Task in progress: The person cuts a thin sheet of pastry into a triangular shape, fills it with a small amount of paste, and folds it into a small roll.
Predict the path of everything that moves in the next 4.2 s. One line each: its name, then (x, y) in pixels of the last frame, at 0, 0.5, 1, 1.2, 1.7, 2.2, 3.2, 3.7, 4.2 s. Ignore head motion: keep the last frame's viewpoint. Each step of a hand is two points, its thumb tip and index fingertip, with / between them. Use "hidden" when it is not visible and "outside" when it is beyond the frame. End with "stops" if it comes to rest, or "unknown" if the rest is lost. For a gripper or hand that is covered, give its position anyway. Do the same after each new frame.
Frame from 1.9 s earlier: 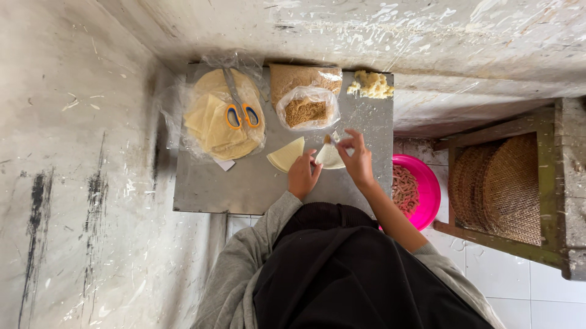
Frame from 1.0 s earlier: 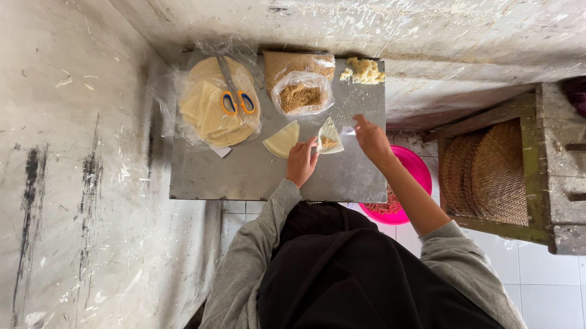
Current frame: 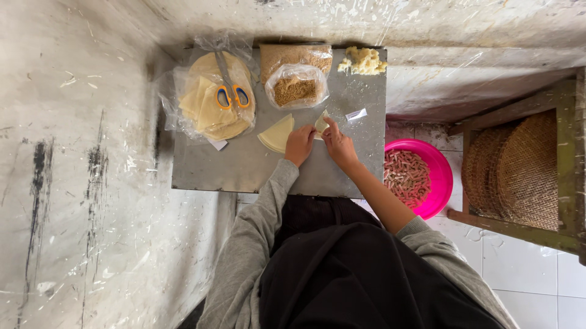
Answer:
triangular pastry sheet: (321, 128) (320, 124) (321, 123) (319, 121) (322, 120) (320, 121) (323, 118) (322, 116) (411, 162)
triangular pastry sheet: (277, 135) (277, 135) (277, 135) (277, 135) (277, 135) (277, 135) (277, 135) (283, 129) (298, 128)
left hand: (314, 133)/(313, 132) (311, 135)/(313, 130) (315, 126)/(312, 124) (315, 129)/(314, 127) (317, 122)/(312, 120) (317, 124)/(315, 123) (307, 100)/(305, 94) (278, 131)/(271, 128) (290, 123)/(288, 122)
right hand: (324, 137)/(327, 118) (327, 136)/(327, 131) (325, 131)/(336, 121) (325, 130)/(328, 116) (325, 124)/(339, 102) (328, 128)/(331, 107) (331, 113)/(338, 92) (327, 119)/(337, 95) (422, 161)/(434, 140)

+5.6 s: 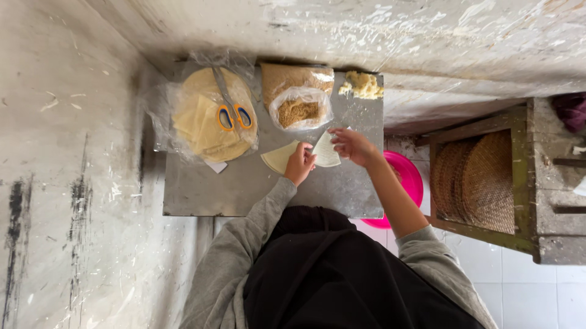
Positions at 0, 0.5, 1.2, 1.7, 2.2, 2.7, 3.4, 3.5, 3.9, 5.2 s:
small white scoop: (352, 137) (352, 137) (352, 137) (352, 137) (352, 137) (352, 137) (352, 137) (352, 137) (352, 137) (311, 114)
right hand: (340, 134)/(332, 132) (334, 150)/(329, 132) (348, 156)/(335, 139) (348, 156)/(329, 135) (340, 161)/(323, 138) (343, 159)/(326, 143) (345, 146)/(327, 134) (345, 148)/(327, 134) (346, 158)/(327, 139) (320, 117)/(321, 116)

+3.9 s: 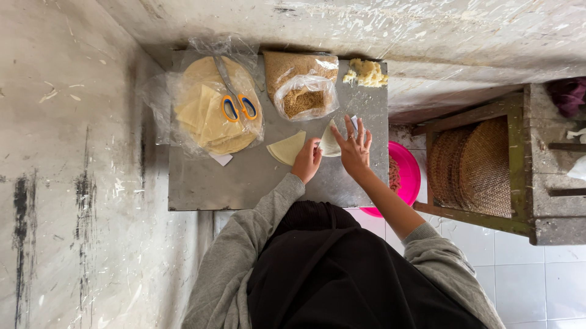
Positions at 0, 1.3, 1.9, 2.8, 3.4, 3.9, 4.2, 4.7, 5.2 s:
triangular pastry sheet: (330, 142) (331, 141) (328, 141) (330, 140) (333, 139) (332, 136) (331, 131) (334, 138) (333, 130)
small white scoop: (354, 122) (317, 101) (317, 97) (341, 114) (356, 124) stops
left hand: (322, 149)/(319, 140) (321, 149)/(319, 139) (321, 148)/(319, 137) (321, 151)/(318, 139) (324, 155)/(323, 140) (323, 148)/(324, 145) (326, 142)/(324, 138) (327, 147)/(326, 144) (328, 135)/(326, 135)
right hand: (352, 146)/(333, 127) (327, 104)/(329, 103) (323, 98)/(325, 98) (350, 149)/(347, 148) (344, 150)/(356, 146) (331, 152)/(337, 143) (331, 143)/(337, 134) (336, 150)/(338, 144) (337, 139)/(338, 135)

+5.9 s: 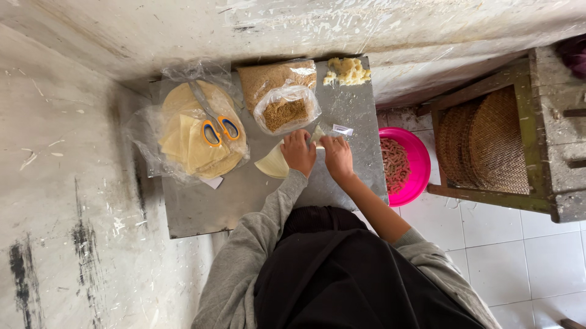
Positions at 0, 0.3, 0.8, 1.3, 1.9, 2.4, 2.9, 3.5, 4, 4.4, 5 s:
triangular pastry sheet: (272, 162) (272, 162) (272, 162) (272, 162) (272, 162) (274, 161) (284, 161) (338, 157) (329, 157) (327, 154) (325, 151)
left hand: (314, 142)/(307, 137) (299, 137)/(291, 130) (316, 137)/(315, 134) (314, 135)/(314, 132) (303, 140)/(297, 130) (264, 165)/(256, 156) (278, 155)/(272, 152) (330, 152)/(320, 140) (318, 157)/(313, 157) stops
right hand: (326, 148)/(322, 139) (328, 154)/(322, 135) (328, 145)/(325, 125) (326, 136)/(323, 133) (326, 135)/(323, 130) (332, 135)/(319, 128) (332, 133)/(325, 130) (421, 154)/(417, 145) (346, 98)/(330, 83) (341, 98)/(328, 89) (337, 140)/(325, 128)

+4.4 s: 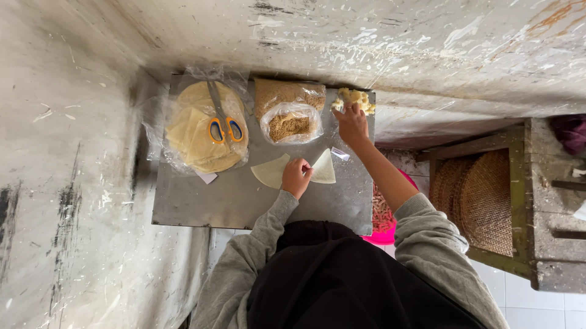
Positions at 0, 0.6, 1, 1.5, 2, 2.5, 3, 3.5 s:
right hand: (345, 120)/(334, 110) (335, 159)/(326, 146) (338, 165)/(328, 157) (336, 164)/(324, 144) (343, 165)/(327, 146) (341, 167)/(321, 151) (340, 171)/(324, 151) (340, 175)/(329, 154)

